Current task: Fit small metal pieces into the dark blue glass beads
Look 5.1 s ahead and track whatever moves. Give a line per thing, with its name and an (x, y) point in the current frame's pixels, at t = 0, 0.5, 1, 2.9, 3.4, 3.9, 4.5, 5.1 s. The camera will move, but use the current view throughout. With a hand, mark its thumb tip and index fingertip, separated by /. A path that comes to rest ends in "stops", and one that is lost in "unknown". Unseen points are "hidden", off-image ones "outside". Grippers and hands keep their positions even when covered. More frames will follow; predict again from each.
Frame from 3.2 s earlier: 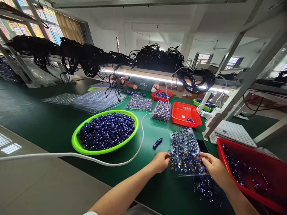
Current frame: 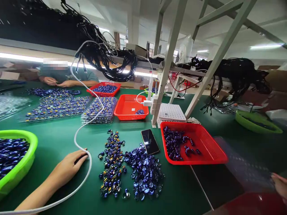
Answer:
handful of dark blue beads: (174, 142) (174, 142) (178, 141) hidden (134, 136) (72, 165) (74, 169) (65, 181)
stacked row of dark blue beads: (80, 159) (72, 170) (72, 170) (72, 170) (72, 170) hidden hidden hidden
left hand: (87, 156)/(88, 154) (166, 145)/(168, 137) (175, 133)/(167, 127) unknown

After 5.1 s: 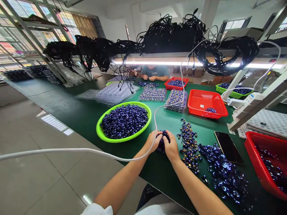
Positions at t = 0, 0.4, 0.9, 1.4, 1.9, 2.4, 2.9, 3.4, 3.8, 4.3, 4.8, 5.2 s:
dark blue bead with metal piece: hidden hidden hidden hidden hidden (208, 159) (199, 152) (198, 159) (198, 159) (188, 158) hidden hidden
left hand: (161, 135)/(163, 133) (159, 132)/(160, 130) (168, 129)/(168, 127) (170, 137)/(171, 135) (179, 166)/(182, 163) (210, 164)/(209, 160) (197, 159)/(200, 156) (197, 161)/(200, 159) (197, 162)/(199, 159) (186, 160)/(188, 157) (164, 155)/(168, 152) (183, 159)/(183, 155)
right hand: (165, 137)/(165, 131) (157, 150)/(168, 136) (160, 162)/(162, 145) (213, 182)/(208, 174) (205, 178)/(201, 179) (212, 162)/(211, 159) (208, 162)/(203, 156) (202, 163)/(200, 159) (202, 163)/(199, 157) (204, 166)/(201, 164) (201, 168)/(199, 168) (198, 168)/(196, 168)

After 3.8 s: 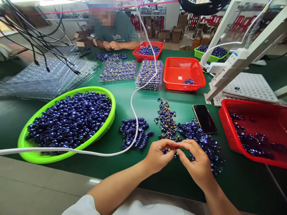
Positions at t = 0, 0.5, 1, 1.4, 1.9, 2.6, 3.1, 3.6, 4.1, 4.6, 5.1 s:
dark blue bead with metal piece: (176, 148) (165, 149) hidden hidden hidden hidden hidden hidden hidden hidden hidden
dark blue bead with metal piece: hidden hidden hidden hidden (179, 140) (179, 150) (178, 152) (179, 146) (174, 148) (177, 146) (179, 148)
left hand: (176, 150)/(178, 146) (164, 152)/(166, 148) (141, 149)/(145, 144) (159, 154)/(160, 148) (183, 144)/(182, 138) (184, 157)/(181, 148) (182, 159)/(181, 151) (180, 150)/(182, 145) (175, 148)/(176, 146) (178, 148)/(181, 143) (179, 150)/(182, 148)
right hand: (181, 151)/(177, 146) (183, 154)/(180, 152) (180, 156)/(178, 156) (177, 158)/(175, 159) (182, 156)/(176, 153) (182, 151)/(182, 152) (180, 151)/(180, 154) (182, 148)/(182, 150) (181, 155)/(179, 151) (182, 149)/(180, 151) (181, 149)/(181, 150)

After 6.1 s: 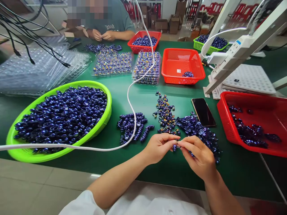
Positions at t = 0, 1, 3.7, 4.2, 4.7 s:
right hand: (184, 148)/(179, 143) (184, 144)/(180, 142) (189, 139)/(187, 140) (192, 143)/(188, 144) (186, 156)/(184, 156)

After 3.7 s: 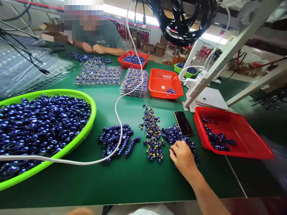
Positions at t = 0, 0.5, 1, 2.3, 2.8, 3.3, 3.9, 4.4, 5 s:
dark blue bead with metal piece: hidden hidden (153, 171) (166, 146) (169, 148) (168, 153) (167, 147) (166, 149) (165, 155)
right hand: (173, 148)/(171, 150) (175, 152)/(172, 153) (170, 164)/(168, 164) (168, 151)/(168, 149) (170, 150)/(170, 148) (169, 152)/(166, 148) (170, 150)/(167, 144) (168, 153)/(164, 147) (166, 157)/(163, 154)

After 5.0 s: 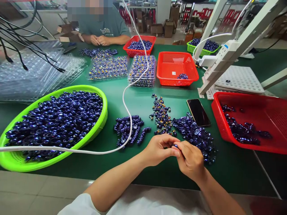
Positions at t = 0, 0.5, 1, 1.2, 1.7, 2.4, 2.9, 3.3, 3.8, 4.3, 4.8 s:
dark blue bead with metal piece: (176, 146) (144, 147) hidden hidden hidden hidden hidden hidden hidden hidden hidden
dark blue bead with metal piece: hidden hidden hidden hidden (176, 139) (172, 148) (165, 146) hidden hidden hidden hidden
dark blue bead with metal piece: hidden hidden hidden hidden hidden hidden hidden hidden (149, 131) (173, 137) (173, 142)
left hand: (181, 155)/(180, 145) (152, 154)/(151, 141) (115, 126)/(115, 119) (162, 150)/(166, 142) (176, 146)/(175, 140) (173, 152)/(175, 151) (167, 151)/(167, 144) (150, 131)/(151, 131) (153, 133)/(153, 131) (175, 139)/(173, 133) (173, 142)/(174, 134)
right hand: (177, 149)/(173, 145) (168, 156)/(163, 143) (177, 142)/(174, 140) (174, 144)/(170, 143) (181, 140)/(180, 136) (174, 152)/(170, 149) (177, 151)/(174, 153) (178, 149)/(177, 152) (177, 148)/(177, 151) (178, 148)/(177, 148) (179, 148)/(177, 148)

